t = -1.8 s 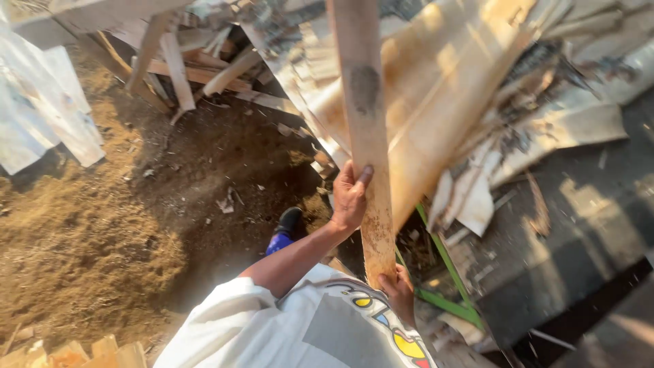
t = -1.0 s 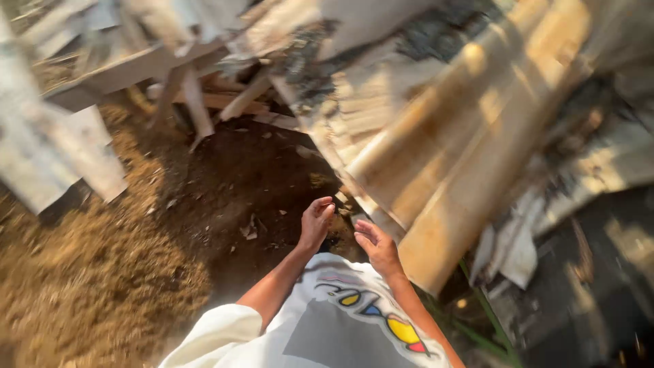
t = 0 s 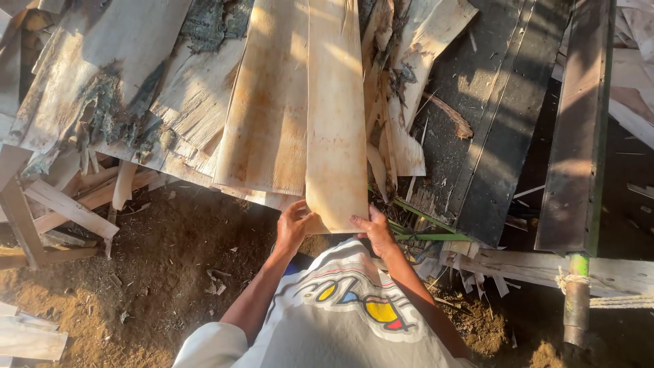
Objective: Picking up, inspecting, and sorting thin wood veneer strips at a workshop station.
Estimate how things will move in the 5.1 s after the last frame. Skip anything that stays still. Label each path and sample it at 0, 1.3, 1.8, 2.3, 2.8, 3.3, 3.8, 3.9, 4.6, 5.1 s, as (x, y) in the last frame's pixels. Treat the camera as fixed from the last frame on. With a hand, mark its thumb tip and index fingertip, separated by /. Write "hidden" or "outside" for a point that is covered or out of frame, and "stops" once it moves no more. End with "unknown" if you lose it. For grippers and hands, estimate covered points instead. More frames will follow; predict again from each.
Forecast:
long pale veneer strip with split end: (335, 102) (434, 104) (431, 121) (464, 131) (493, 161) (440, 181) (334, 191) (333, 187) (287, 110) (462, 117)
left hand: (313, 214)/(306, 201) (366, 175)/(376, 153) (351, 216)/(355, 202) (380, 213)/(377, 198) (390, 218)/(398, 202) (309, 235)/(322, 211) (308, 196)/(296, 178) (288, 189)/(280, 171) (145, 80)/(160, 75) (399, 58)/(399, 57)
right hand: (351, 217)/(354, 206) (385, 219)/(417, 205) (382, 226)/(392, 220) (409, 228)/(419, 223) (417, 229)/(417, 224) (394, 158)/(401, 147) (248, 205)/(247, 190) (250, 219)/(244, 193) (434, 223)/(474, 196) (427, 275)/(431, 277)

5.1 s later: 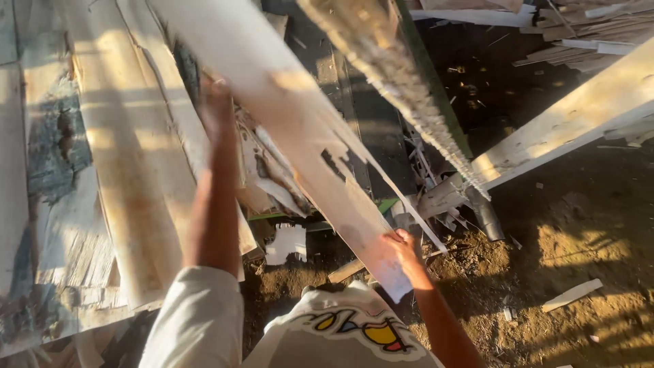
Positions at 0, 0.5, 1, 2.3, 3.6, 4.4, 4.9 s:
long pale veneer strip with split end: (281, 107) (338, 96) (358, 104) (385, 113) (377, 126) (375, 123) (386, 125)
green cutter lever with long blade: (434, 92) (434, 92) (434, 92) (455, 91) (448, 98) (453, 97) (459, 96)
left hand: (218, 86)/(220, 84) (348, 229)/(341, 214) (358, 219)/(349, 199) (384, 226)/(382, 216) (377, 219)/(375, 218) (378, 219)/(371, 209) (392, 213)/(384, 200)
right hand: (381, 236)/(386, 234) (360, 222)/(372, 201) (445, 215)/(435, 212) (460, 212)/(454, 184) (457, 213)/(452, 191) (453, 210)/(452, 180) (457, 211)/(456, 181)

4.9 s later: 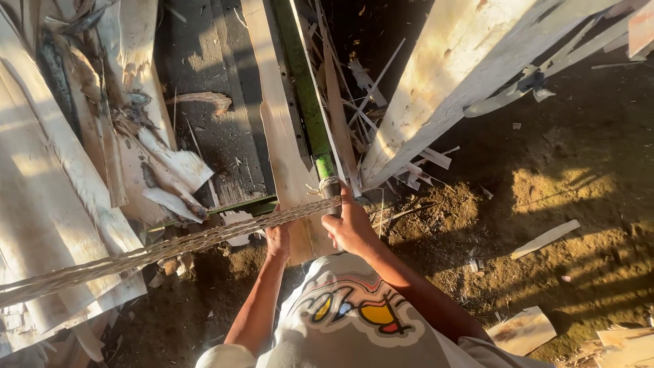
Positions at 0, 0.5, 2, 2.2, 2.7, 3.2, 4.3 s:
long pale veneer strip with split end: (278, 118) (285, 116) (276, 110) (277, 112) (274, 121) (272, 122) (255, 117)
green cutter lever with long blade: (305, 87) (304, 89) (298, 79) (298, 84) (285, 93) stops
left hand: (291, 214)/(289, 199) (296, 220)/(296, 212) (290, 213)/(291, 205) (288, 215)/(290, 212) (286, 224)/(281, 209) (287, 225)/(279, 207) (284, 224)/(272, 209)
right hand: (323, 218)/(328, 183) (328, 217)/(332, 184) (318, 214)/(323, 181) (321, 212)/(328, 178) (323, 217)/(326, 184) (328, 213)/(330, 184) (282, 219)/(282, 200)

